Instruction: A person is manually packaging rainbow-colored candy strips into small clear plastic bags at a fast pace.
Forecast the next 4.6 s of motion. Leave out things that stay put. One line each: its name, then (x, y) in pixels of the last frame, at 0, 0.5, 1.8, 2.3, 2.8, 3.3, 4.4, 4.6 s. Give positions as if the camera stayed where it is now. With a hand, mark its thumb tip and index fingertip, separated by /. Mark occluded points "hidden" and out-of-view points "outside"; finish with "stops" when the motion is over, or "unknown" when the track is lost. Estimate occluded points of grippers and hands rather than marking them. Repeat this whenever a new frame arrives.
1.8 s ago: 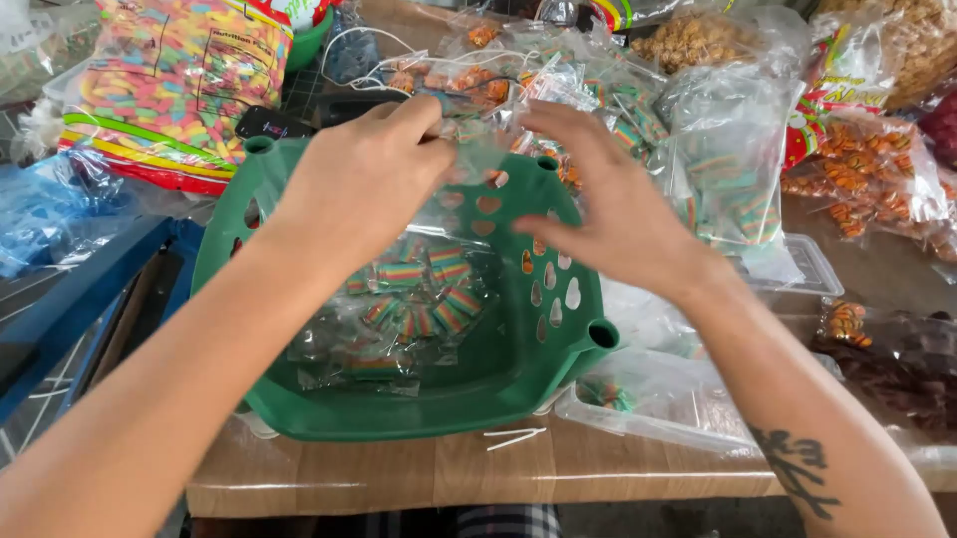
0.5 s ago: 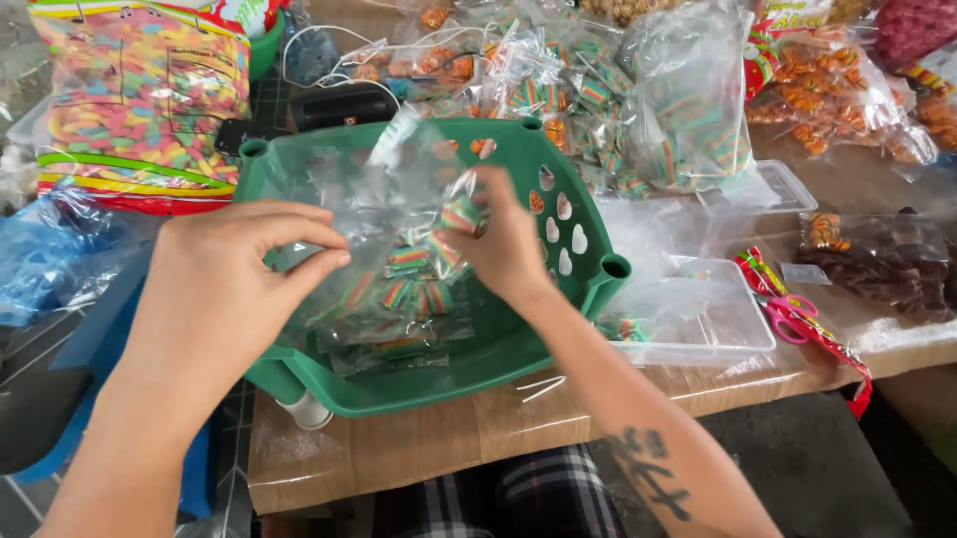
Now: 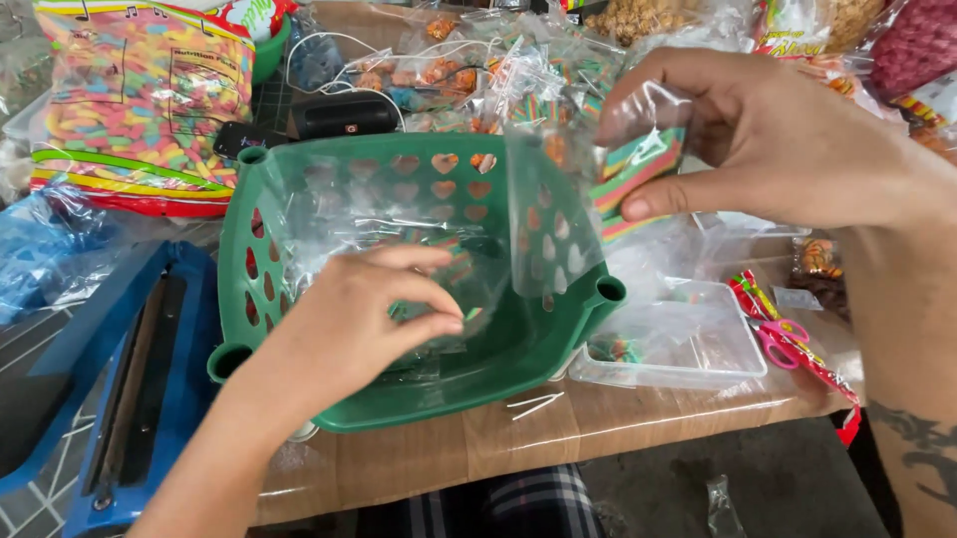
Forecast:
small clear bag of rainbow candy: (449, 291) (488, 314) (483, 319) (478, 322) (454, 306) (510, 260) (691, 273) (688, 284)
small clear bag of rainbow candy: (598, 179) (626, 229) (569, 197) (550, 214) (662, 97) (694, 103) hidden hidden
left hand: (452, 325)/(459, 330) (513, 346)/(510, 353) (487, 311)/(485, 299) (488, 329)/(491, 316) (459, 296)/(458, 283) (532, 222)/(528, 215) (485, 337)/(488, 292) (474, 347)/(479, 307)
right hand: (632, 216)/(614, 136) (686, 234)/(653, 218) (609, 134)/(602, 112) (617, 110)/(606, 118) (773, 47)/(750, 74) (697, 143)/(712, 118) (721, 282)/(717, 279) (710, 304)/(711, 291)

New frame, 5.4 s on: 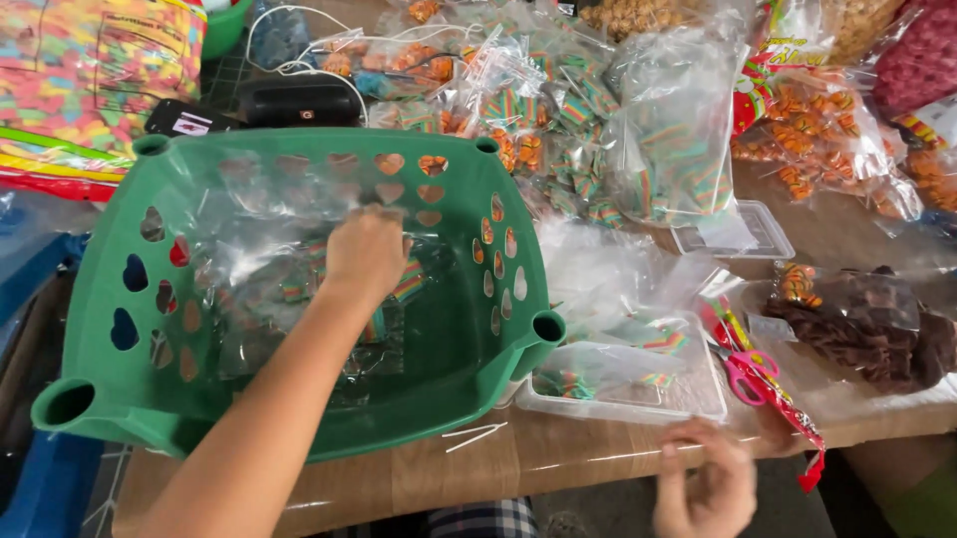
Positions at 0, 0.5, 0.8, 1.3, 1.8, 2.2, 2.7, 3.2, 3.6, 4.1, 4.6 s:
small clear bag of rainbow candy: hidden hidden (326, 242) (328, 248) (331, 232) (371, 244) (345, 441) (218, 319) (220, 340) (285, 378) (352, 370)
small clear bag of rainbow candy: hidden hidden hidden hidden hidden hidden (387, 267) (394, 268) (355, 243) (378, 282) (521, 194)
left hand: (407, 241)/(392, 230) (366, 235)/(348, 210) (348, 198)/(339, 201) (341, 218)/(331, 215) (345, 180)/(340, 187) (436, 215)/(390, 217) (326, 509)/(292, 462) (173, 332)/(180, 291) (176, 309)/(179, 294) (280, 383)/(311, 376) (334, 386)/(352, 390)
right hand: (670, 445)/(689, 437) (599, 461)/(586, 456) (595, 469)/(591, 466) (590, 470)/(590, 476) (592, 475)/(591, 481) (573, 518)/(566, 493) (377, 484)/(417, 465) (376, 314)/(412, 253) (398, 249)/(389, 236) (477, 252)/(455, 204) (606, 151)/(578, 89)

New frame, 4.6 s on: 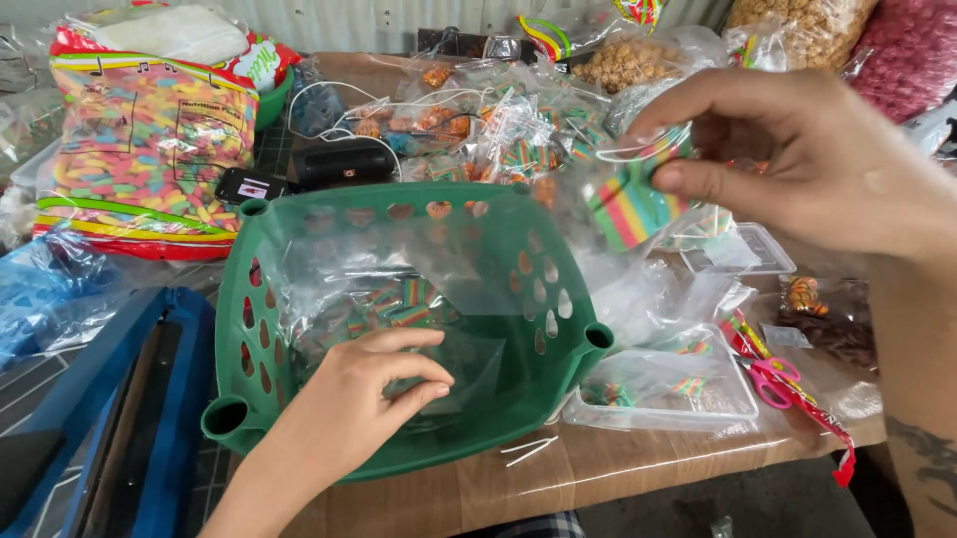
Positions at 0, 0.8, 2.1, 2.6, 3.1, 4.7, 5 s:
small clear bag of rainbow candy: (449, 374) (467, 380) (493, 329) (860, 292) (685, 324) (697, 333) (697, 333)
small clear bag of rainbow candy: (598, 217) (543, 262) (677, 150) hidden hidden hidden hidden
left hand: (437, 387)/(449, 391) (460, 372)/(469, 357) (498, 302)/(510, 296) (576, 334)/(585, 290) (501, 361)/(505, 322) (423, 267)/(405, 236) (446, 304)/(431, 251)
right hand: (661, 182)/(635, 142) (600, 173)/(618, 182) (649, 190)/(644, 171) (772, 364)/(765, 338) (694, 350)/(693, 340) (641, 490)/(645, 479) (626, 491)/(615, 476)

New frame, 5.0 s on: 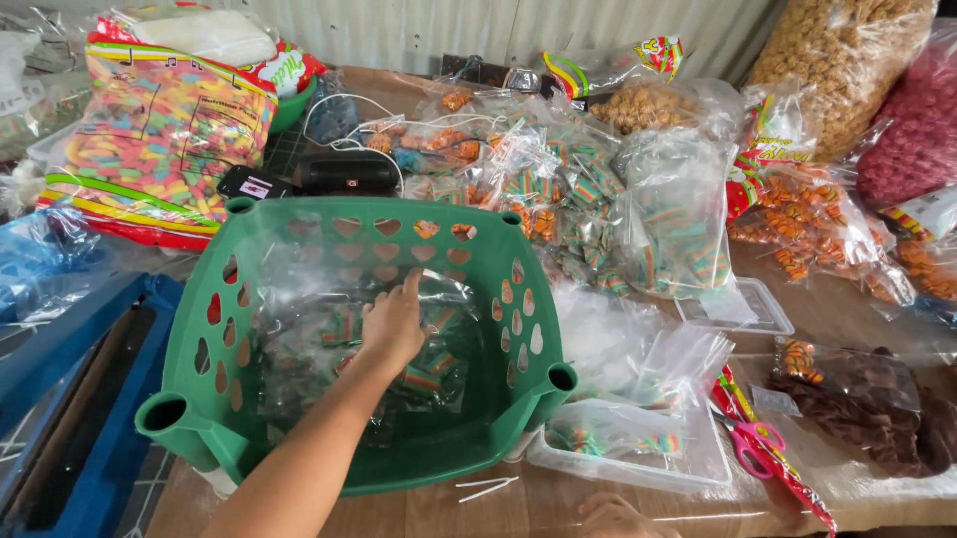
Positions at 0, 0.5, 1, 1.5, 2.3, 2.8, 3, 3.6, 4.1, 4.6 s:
small clear bag of rainbow candy: (434, 341) (488, 366) (400, 433) (307, 355) (297, 366) (372, 406) (382, 417) (368, 397) (355, 322) (533, 504)
small clear bag of rainbow candy: hidden hidden hidden (413, 314) (377, 254) (425, 285) (451, 271) (442, 226) hidden hidden
left hand: (426, 329)/(418, 274) (477, 351)/(488, 338) (356, 433)/(369, 419) (279, 341)/(302, 318) (287, 356)/(302, 342) (345, 403)/(358, 401) (367, 402)/(373, 390) (360, 389)/(369, 380) (332, 239)/(335, 231) (600, 464)/(582, 451)
right hand: outside/(577, 535) (577, 515)/(577, 498) (412, 387)/(431, 380) (443, 303)/(448, 303) (446, 241)/(430, 229) (499, 212)/(473, 210) (512, 202)/(485, 200) (542, 117)/(525, 127) (455, 319)/(434, 248) outside/(482, 529)

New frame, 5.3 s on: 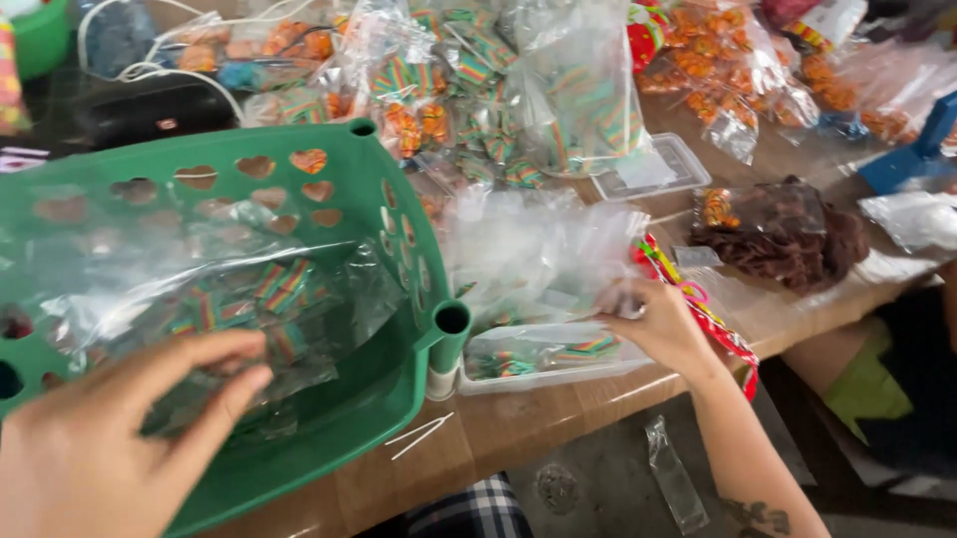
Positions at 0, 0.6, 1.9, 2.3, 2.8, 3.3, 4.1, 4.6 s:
small clear bag of rainbow candy: hidden hidden (240, 295) (235, 291) (210, 332) (98, 418) outside (150, 414)
small clear bag of rainbow candy: hidden hidden hidden hidden hidden hidden (174, 290) (196, 268)
left hand: (254, 358)/(251, 331) (254, 309)/(242, 298) (217, 265)/(208, 264) (240, 236)/(220, 202) (207, 263)/(170, 225) (85, 410)/(45, 421) outside (158, 423)/(179, 420)
right hand: (592, 319)/(600, 312) (661, 283)/(704, 247) (490, 161)/(477, 125) (423, 214)/(392, 183) (222, 240)/(178, 213) (119, 316)/(129, 261) (202, 292)/(216, 295) (236, 143)/(258, 170)

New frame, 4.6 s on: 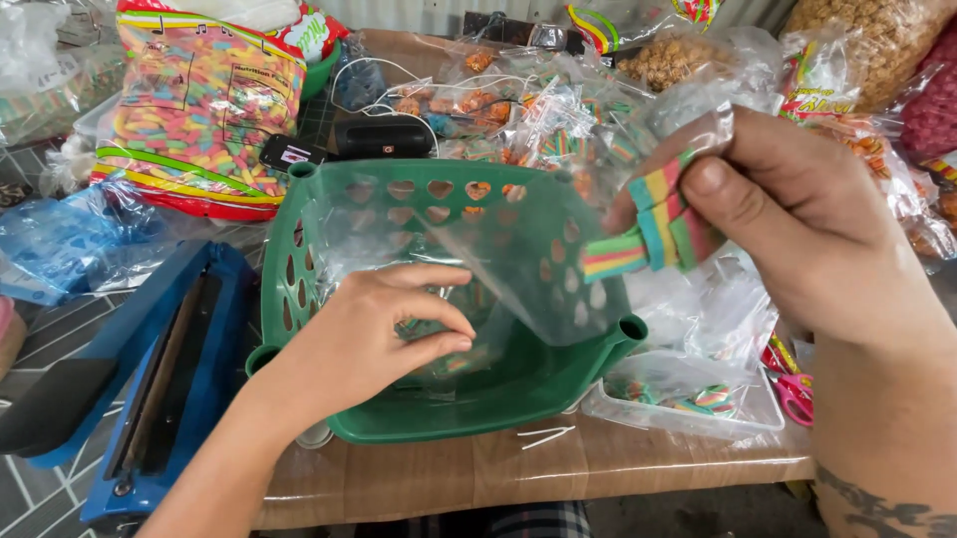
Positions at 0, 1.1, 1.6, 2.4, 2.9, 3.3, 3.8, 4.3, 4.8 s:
small clear bag of rainbow candy: (456, 336) (519, 343) (532, 342) (511, 347) (504, 340) (496, 310) (601, 306) (701, 332) (748, 344)
small clear bag of rainbow candy: (591, 239) (660, 170) (649, 192) (609, 223) (609, 200) (706, 113) (747, 134) hidden hidden
left hand: (464, 343)/(468, 347) (527, 355)/(534, 353) (545, 354)/(551, 351) (518, 321)/(522, 315) (513, 337)/(516, 335) (494, 316)/(495, 313) (575, 313)/(582, 315) (658, 498)/(680, 487) (754, 298)/(755, 292)
right hand: (694, 176)/(652, 192) (737, 108)/(703, 128) (734, 130)/(687, 152) (693, 146)/(699, 132) (680, 97)/(677, 106) (734, 153)/(729, 152) (749, 210)/(745, 180) (610, 455)/(574, 448) (741, 413)/(744, 381)

